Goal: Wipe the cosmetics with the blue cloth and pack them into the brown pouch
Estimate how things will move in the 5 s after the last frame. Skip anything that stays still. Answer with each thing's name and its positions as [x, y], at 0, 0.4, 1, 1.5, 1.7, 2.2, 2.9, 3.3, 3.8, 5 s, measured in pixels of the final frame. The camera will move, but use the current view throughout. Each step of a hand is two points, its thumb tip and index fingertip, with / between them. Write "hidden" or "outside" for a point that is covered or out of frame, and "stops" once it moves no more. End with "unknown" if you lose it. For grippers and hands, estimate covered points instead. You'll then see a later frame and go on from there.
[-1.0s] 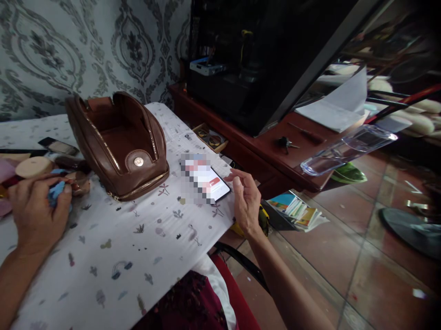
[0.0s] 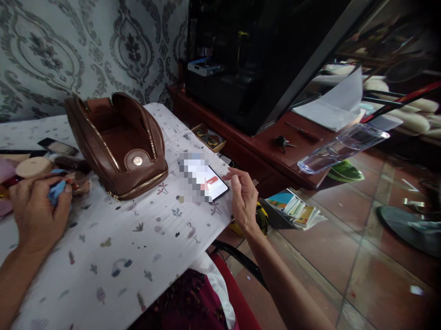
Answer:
blue cloth: [56, 191] [56, 191] [60, 191] [38, 195] [29, 198] [33, 236] [7, 244] [7, 245] [1, 258] [2, 225]
red jar with rose-gold lid: [80, 184] [80, 184] [80, 184] [66, 190] [67, 197] [56, 210] [31, 232] [44, 234] [39, 255] [38, 212]
left hand: [72, 187]/[67, 179] [73, 189]/[67, 181] [75, 187]/[62, 166] [55, 185]/[54, 186] [45, 186]/[42, 190] [24, 218]/[44, 198] [22, 213]/[29, 208] [18, 214]/[21, 203] [11, 224]/[31, 203] [40, 217]/[34, 195]
right hand: [234, 176]/[227, 171] [237, 176]/[227, 171] [220, 196]/[208, 194] [77, 212]/[71, 182] [71, 215]/[71, 183] [58, 226]/[63, 199] [51, 234]/[24, 234] [16, 264]/[40, 214] [24, 273]/[19, 239] [20, 222]/[59, 209]

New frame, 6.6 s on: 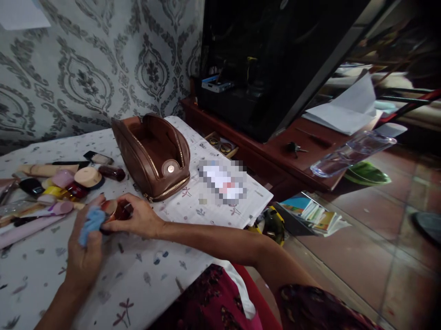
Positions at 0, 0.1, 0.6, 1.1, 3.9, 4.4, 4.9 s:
blue cloth: [92, 225] [98, 225] [92, 223] [91, 219] [94, 221] [86, 206] [131, 177]
red jar with rose-gold lid: [118, 211] [120, 214] [113, 232] [116, 211] [114, 217] [113, 176] [146, 136]
left hand: [98, 224]/[107, 205] [107, 223]/[108, 204] [101, 219]/[103, 203] [84, 210]/[104, 198] [94, 206]/[106, 211] [86, 183]/[92, 182] [121, 179]/[148, 162]
right hand: [97, 231]/[112, 207] [101, 237]/[109, 207] [112, 243]/[101, 220] [102, 229]/[109, 199] [103, 237]/[108, 206] [84, 205]/[110, 157] [144, 148]/[146, 129]

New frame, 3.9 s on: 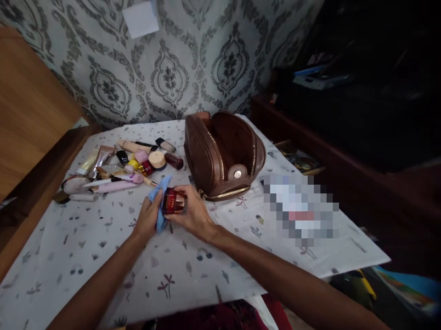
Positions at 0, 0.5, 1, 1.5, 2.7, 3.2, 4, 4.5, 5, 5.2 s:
blue cloth: [160, 199] [164, 187] [201, 173] [200, 174] [204, 173] [179, 184] [151, 197] [147, 192] [154, 182] [154, 180]
red jar with rose-gold lid: [175, 202] [201, 172] [217, 135] [203, 142] hidden hidden hidden hidden hidden hidden
brown bottle with white cap: [174, 160] [174, 160] [174, 160] [174, 160] [174, 160] [174, 160] [171, 160] [172, 159] [171, 177] [164, 185]
left hand: [164, 188]/[167, 193] [169, 169]/[169, 168] [191, 172]/[221, 163] [185, 175]/[217, 165] [192, 177]/[224, 169] unknown
right hand: [165, 216]/[172, 191] [179, 194]/[199, 153] [213, 146]/[220, 126] [195, 136]/[200, 132] [204, 130]/[203, 128] [234, 140]/[237, 126] [176, 168]/[172, 157] [175, 169]/[176, 157] [165, 189]/[171, 174] [156, 199]/[162, 184]

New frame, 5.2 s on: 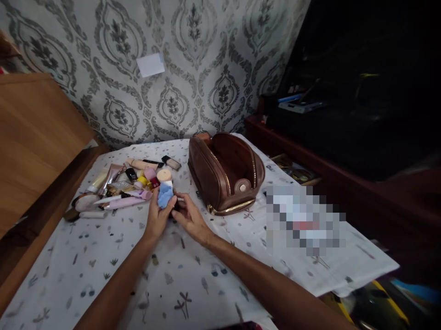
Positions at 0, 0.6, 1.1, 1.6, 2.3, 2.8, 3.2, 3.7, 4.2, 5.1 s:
blue cloth: [165, 195] [160, 206] [173, 214] [155, 204] [149, 211] [154, 204] [150, 213] [161, 210] [203, 171] [203, 177]
brown bottle with white cap: [174, 200] [173, 201] [182, 202] [171, 207] [168, 206] [169, 207] [166, 206] [178, 200] [237, 140] [217, 146]
left hand: [174, 195]/[170, 189] [165, 197]/[170, 193] [172, 211]/[175, 199] [156, 195]/[164, 195] [154, 197]/[155, 205] [161, 201]/[161, 204] [153, 195]/[156, 196] [164, 183]/[163, 181] [207, 165]/[218, 161] [207, 171]/[218, 166]
right hand: [168, 213]/[171, 199] [172, 204]/[172, 195] [176, 198]/[178, 191] [172, 205]/[174, 200] [170, 203]/[174, 200] [168, 211]/[167, 206] [172, 206]/[171, 200] [188, 199]/[188, 192] [244, 134]/[243, 131] [221, 144]/[216, 139]

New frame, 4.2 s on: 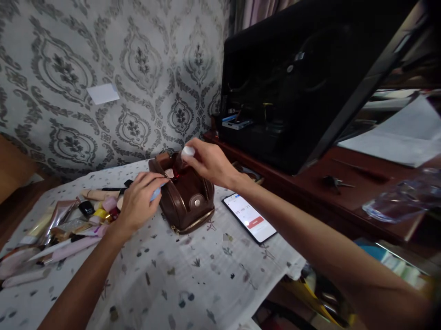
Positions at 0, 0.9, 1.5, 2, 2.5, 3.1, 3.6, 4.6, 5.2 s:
right hand: [182, 157]/[184, 154] [179, 162]/[174, 158] [180, 163]/[176, 160] [182, 164]/[176, 162] [179, 167]/[175, 163] [179, 164]/[176, 161] [179, 165]/[174, 162] [173, 177]/[170, 177] [174, 177]/[170, 179]

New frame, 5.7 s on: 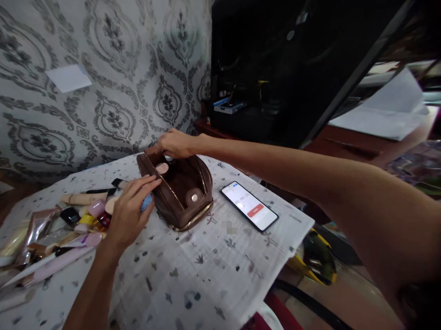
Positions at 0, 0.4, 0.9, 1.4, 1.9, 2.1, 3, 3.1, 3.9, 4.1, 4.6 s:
blue cloth: [147, 202] [124, 215] [82, 245] [118, 210] [107, 191] hidden hidden hidden [92, 258] [95, 260] [98, 256]
foundation bottle with black cap: [121, 183] [121, 183] [121, 183] [121, 183] [121, 183] [127, 187] [140, 206] [137, 214] [117, 250] [116, 248] [118, 253]
left hand: [153, 195]/[163, 182] [133, 213]/[137, 202] [90, 231]/[98, 233] [122, 210]/[119, 199] [115, 194]/[112, 188] [130, 190]/[128, 182] [129, 218]/[144, 205] [130, 233]/[145, 219] [88, 223]/[101, 231] [87, 227]/[109, 224] [99, 226]/[109, 233]

